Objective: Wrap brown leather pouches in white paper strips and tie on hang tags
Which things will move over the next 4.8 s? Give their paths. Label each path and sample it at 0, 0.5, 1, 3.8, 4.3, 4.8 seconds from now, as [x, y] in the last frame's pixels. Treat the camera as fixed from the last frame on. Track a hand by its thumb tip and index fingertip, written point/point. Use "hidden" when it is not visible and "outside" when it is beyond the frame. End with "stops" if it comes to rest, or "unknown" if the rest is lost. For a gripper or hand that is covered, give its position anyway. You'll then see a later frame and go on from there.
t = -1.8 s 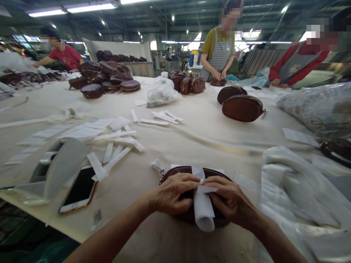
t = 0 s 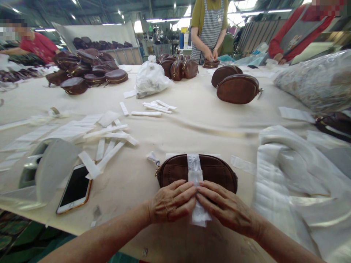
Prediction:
white foam strip: hidden hidden hidden hidden [234, 224] [219, 216]
left hand: [188, 206]/[196, 201] [189, 206]/[196, 207] [186, 213]/[196, 216] unknown
right hand: [210, 206]/[197, 199] [211, 206]/[195, 199] [210, 220]/[198, 207] unknown

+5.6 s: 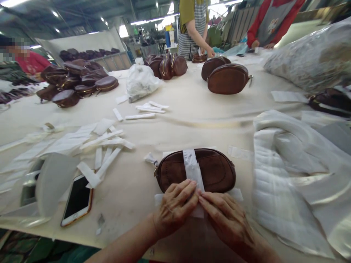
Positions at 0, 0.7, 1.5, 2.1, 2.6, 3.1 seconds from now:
white paper wrapping band: [193, 175] [193, 171] [193, 176] [195, 183] [192, 176] [192, 172]
left hand: [192, 203]/[200, 193] [199, 203]/[199, 196] [192, 201]/[199, 197] [197, 202]/[200, 201] [192, 212]/[199, 202] [195, 198]/[197, 200]
right hand: [211, 210]/[198, 200] [211, 211]/[200, 203] [215, 235]/[202, 230] unknown

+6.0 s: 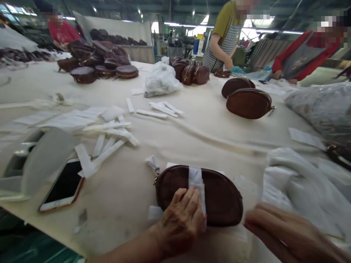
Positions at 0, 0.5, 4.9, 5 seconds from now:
brown leather pouch: [200, 196] [200, 196] [208, 205] [215, 208]
white paper wrapping band: [197, 187] [198, 188] [218, 212] [219, 217]
brown hang tag with string: hidden hidden outside [311, 199]
left hand: [204, 215]/[205, 203] [205, 214]/[202, 205] [168, 175]/[171, 181] [172, 180]/[172, 186]
right hand: [254, 229]/[255, 238] [198, 178]/[200, 184] outside outside

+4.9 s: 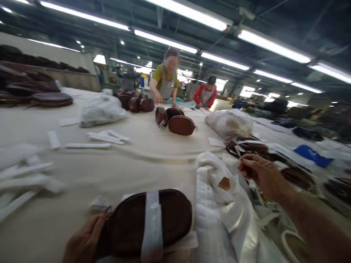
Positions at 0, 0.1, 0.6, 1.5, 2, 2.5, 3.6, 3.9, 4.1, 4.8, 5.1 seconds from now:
brown leather pouch: [149, 223] [151, 222] [125, 230] [129, 231] [129, 230] [131, 231] [134, 230] stops
white paper wrapping band: [152, 224] [149, 228] [127, 235] [132, 231] [131, 227] [132, 230] [132, 236] stops
brown hang tag with string: [224, 183] [200, 182] [165, 186] [107, 194] [104, 193] [104, 193] [89, 207] [90, 207] [93, 207] stops
left hand: [106, 211]/[112, 217] [109, 214]/[111, 222] [107, 219]/[111, 220] [105, 224]/[109, 220] [105, 222]/[112, 220] [100, 231]/[105, 227] [79, 223]/[77, 225] [80, 225]/[80, 223] [87, 228]/[95, 212] [88, 229]/[94, 223] [89, 237]/[98, 225]
right hand: [243, 161]/[244, 163] [219, 165]/[220, 165] [115, 198]/[118, 199] [109, 200]/[113, 205] [101, 206]/[110, 209] [105, 213]/[109, 218] [97, 221]/[99, 229] [101, 218]/[101, 226] [102, 216]/[101, 225] [101, 226]/[95, 235] [102, 220]/[102, 225]

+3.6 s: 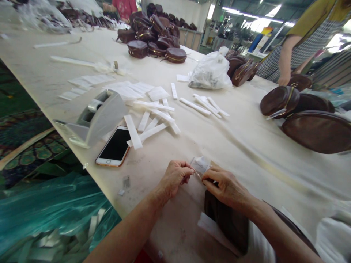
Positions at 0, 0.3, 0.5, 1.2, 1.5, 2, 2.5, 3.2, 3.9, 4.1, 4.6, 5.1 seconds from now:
left hand: [194, 172]/[192, 172] [194, 174]/[193, 172] [199, 181]/[202, 171] [196, 180]/[200, 179] [196, 187]/[202, 183] [192, 185]/[200, 187] [189, 178]/[194, 179] [201, 183]/[202, 179] [203, 180]/[201, 180] [203, 181]/[200, 181] [205, 181]/[200, 183] [205, 181]/[200, 180]

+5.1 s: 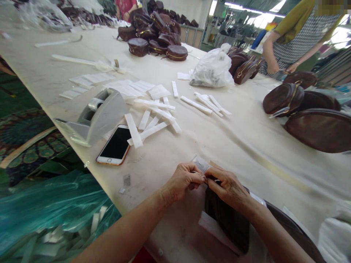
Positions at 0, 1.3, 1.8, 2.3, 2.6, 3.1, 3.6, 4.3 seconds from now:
brown hang tag with string: [202, 164] [207, 169] [216, 171] [215, 165] [216, 166] [218, 164] [219, 169] [208, 166]
left hand: [205, 180]/[200, 179] [199, 167]/[195, 166] [198, 175]/[202, 171] [203, 167]/[203, 167] [203, 168]/[202, 164] [196, 172]/[197, 166] [201, 172]/[205, 166] [213, 170]/[211, 158]
right hand: [208, 179]/[206, 184] [204, 169]/[205, 172] [219, 170]/[222, 174] [214, 170]/[213, 165] [215, 170]/[216, 164] [218, 166]/[219, 167] [218, 170]/[218, 170] [206, 174]/[207, 160]

